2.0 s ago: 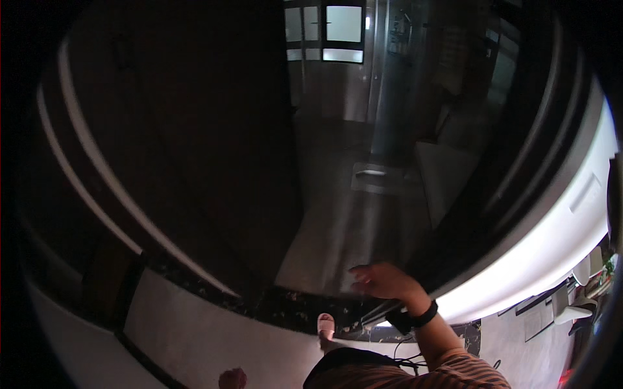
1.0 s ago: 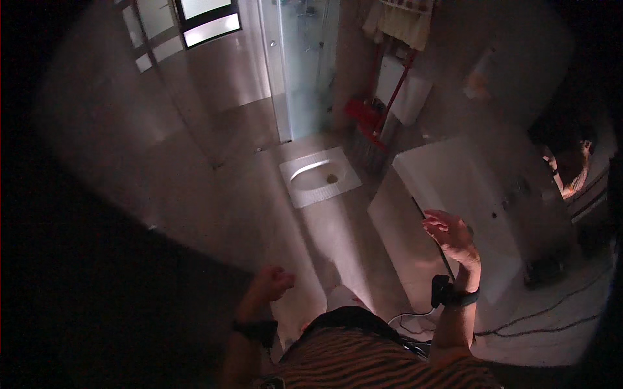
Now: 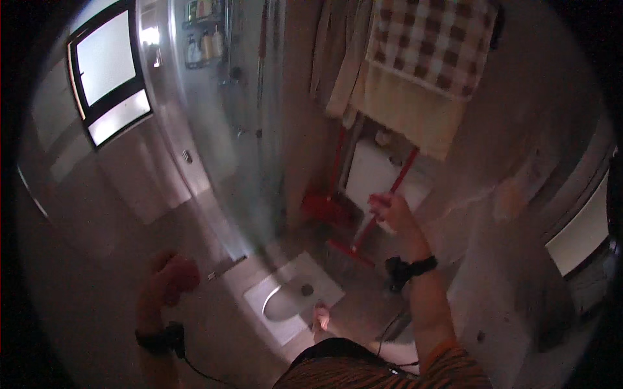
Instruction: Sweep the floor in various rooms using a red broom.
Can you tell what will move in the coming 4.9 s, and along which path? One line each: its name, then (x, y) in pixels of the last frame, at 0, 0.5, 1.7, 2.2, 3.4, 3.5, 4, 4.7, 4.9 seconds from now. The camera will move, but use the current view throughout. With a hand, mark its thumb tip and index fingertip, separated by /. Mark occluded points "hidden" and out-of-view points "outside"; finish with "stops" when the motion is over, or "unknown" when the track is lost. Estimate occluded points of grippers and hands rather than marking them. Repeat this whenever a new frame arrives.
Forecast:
red broom: (339, 156) hidden (330, 286) (302, 243) (272, 265) (286, 336) (507, 219) (550, 151) (547, 135)
beige towel: (339, 56) (339, 56) (276, 198) (197, 185) (124, 194) (80, 234) hidden hidden hidden
small crumpled pink cloth: (180, 275) hidden (235, 285) (202, 283) (150, 333) (211, 325) (435, 235) (503, 186) (515, 172)
left hand: (176, 263)/(178, 254) (333, 244)/(336, 234) (243, 269)/(206, 241) (205, 270)/(167, 252) (111, 321)/(94, 316) (122, 327)/(111, 325) (381, 214)/(376, 210) (507, 185)/(503, 187) (519, 172)/(516, 171)
right hand: (373, 200)/(371, 196) (345, 236)/(343, 225) (319, 231)/(319, 224) (288, 230)/(287, 226) (212, 240)/(209, 244) (219, 252)/(215, 254) (576, 180)/(561, 182) (584, 169)/(584, 174) (578, 153)/(579, 158)

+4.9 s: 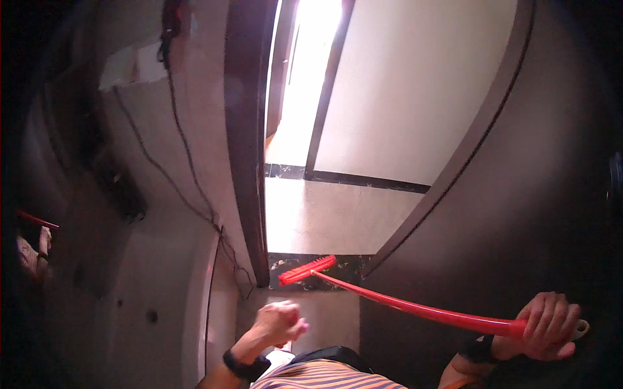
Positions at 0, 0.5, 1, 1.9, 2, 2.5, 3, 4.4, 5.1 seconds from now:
red broom: (404, 306) (355, 224) (323, 195) (195, 149) (191, 147) (164, 139) (144, 153) (107, 157) (108, 134)
small crumpled pink cloth: (296, 329) hidden hidden (220, 187) (208, 202) (186, 203) (157, 152) hidden hidden
left hand: (309, 325)/(300, 320) (354, 237)/(353, 234) (333, 206)/(333, 206) (216, 184)/(214, 188) (204, 197)/(204, 202) (179, 200)/(180, 205) (155, 150)/(154, 149) (115, 157)/(115, 158) (114, 140)/(115, 143)
right hand: (565, 349)/(557, 335) (432, 217)/(425, 213) (379, 176)/(379, 174) (217, 153)/(215, 153) (219, 144)/(217, 144) (187, 130)/(185, 133) (160, 108)/(156, 114) (115, 114)/(114, 115) (113, 103)/(116, 104)

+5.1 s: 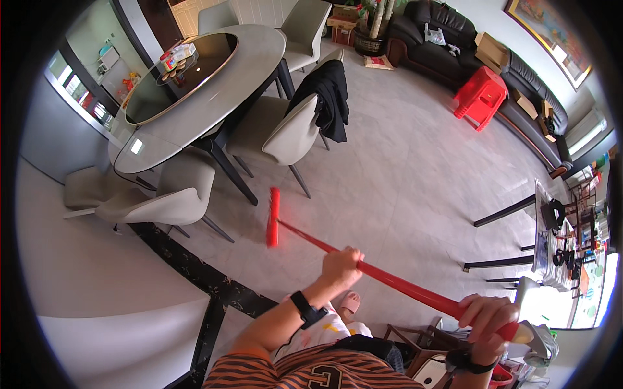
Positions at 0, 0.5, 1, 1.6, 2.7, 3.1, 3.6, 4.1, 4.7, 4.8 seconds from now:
red broom: (346, 259) (329, 192) (401, 180) (445, 152) (429, 176) (470, 101) (476, 99) (487, 167) (457, 59) (458, 51)
small crumpled pink cloth: hidden (330, 224) (412, 235) (439, 183) (432, 204) (478, 118) (483, 153) (486, 186) (459, 67) (459, 57)
left hand: (362, 255)/(353, 259) (342, 205)/(336, 206) (424, 212)/(421, 210) (437, 164)/(433, 169) (424, 195)/(421, 193) (469, 110)/(471, 112) (472, 106)/(472, 106) (476, 183)/(468, 187) (453, 64)/(453, 64) (453, 52)/(454, 53)
right hand: (488, 335)/(481, 336) (393, 222)/(394, 218) (568, 177)/(558, 187) (513, 161)/(518, 162) (478, 131)/(476, 129) (512, 69)/(510, 69) (492, 50)/(492, 53) (495, 124)/(493, 123) (471, 32)/(467, 31) (473, 23)/(470, 22)

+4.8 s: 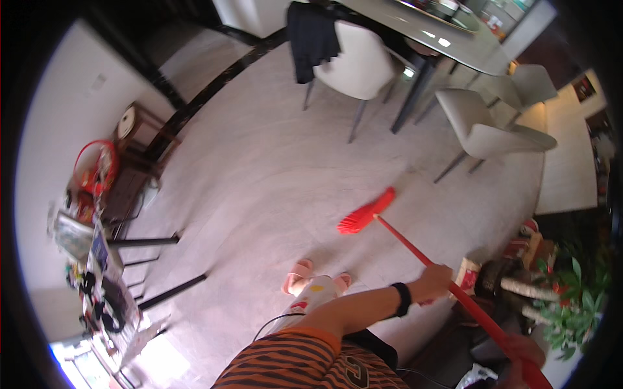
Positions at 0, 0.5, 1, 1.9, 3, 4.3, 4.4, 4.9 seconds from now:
red broom: (434, 270) (272, 279) (200, 291) outside outside outside outside outside
small crumpled pink cloth: (426, 301) (293, 311) (218, 302) hidden hidden hidden hidden hidden
left hand: (443, 287)/(441, 290) (296, 285)/(293, 282) (219, 292)/(217, 289) outside/(346, 388) outside outside outside outside
right hand: (520, 357)/(523, 349) (406, 329)/(405, 311) (237, 331)/(228, 318) unknown

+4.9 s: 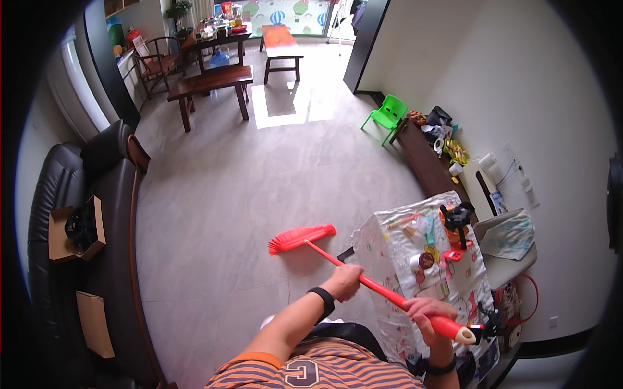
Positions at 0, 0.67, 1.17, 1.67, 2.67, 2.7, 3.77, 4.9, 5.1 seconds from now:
red broom: (352, 272) (367, 126) (359, 109) (427, 110) (454, 116) (456, 119) (416, 67) (406, 72) (401, 65)
left hand: (355, 284)/(356, 282) (376, 158)/(376, 158) (359, 136)/(357, 136) (431, 135)/(430, 136) (458, 140)/(455, 142) (460, 143)/(458, 145) (412, 85)/(409, 86) (409, 84)/(408, 84) (403, 77)/(402, 78)
right hand: (415, 314)/(415, 317) (413, 85)/(417, 100) (410, 98)/(411, 102) (419, 71)/(422, 71) (460, 90)/(463, 91) (460, 97)/(462, 95) (421, 43)/(423, 46) (434, 55)/(435, 56) (434, 50)/(434, 52)

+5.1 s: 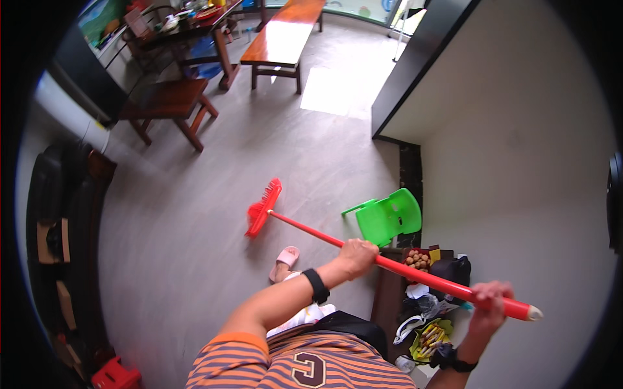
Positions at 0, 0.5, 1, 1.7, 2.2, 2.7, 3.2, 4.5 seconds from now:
red broom: (360, 253) (390, 136) (458, 103) (347, 68) (349, 12) (356, 6) outside outside
left hand: (367, 260)/(364, 260) (395, 168)/(393, 166) (472, 137)/(468, 137) (349, 94)/(348, 94) (371, 33)/(368, 37) (369, 25)/(365, 29) (389, 1)/(385, 1) outside
right hand: (498, 291)/(494, 295) (493, 128)/(494, 136) (504, 74)/(511, 84) (404, 38)/(408, 40) outside outside outside outside

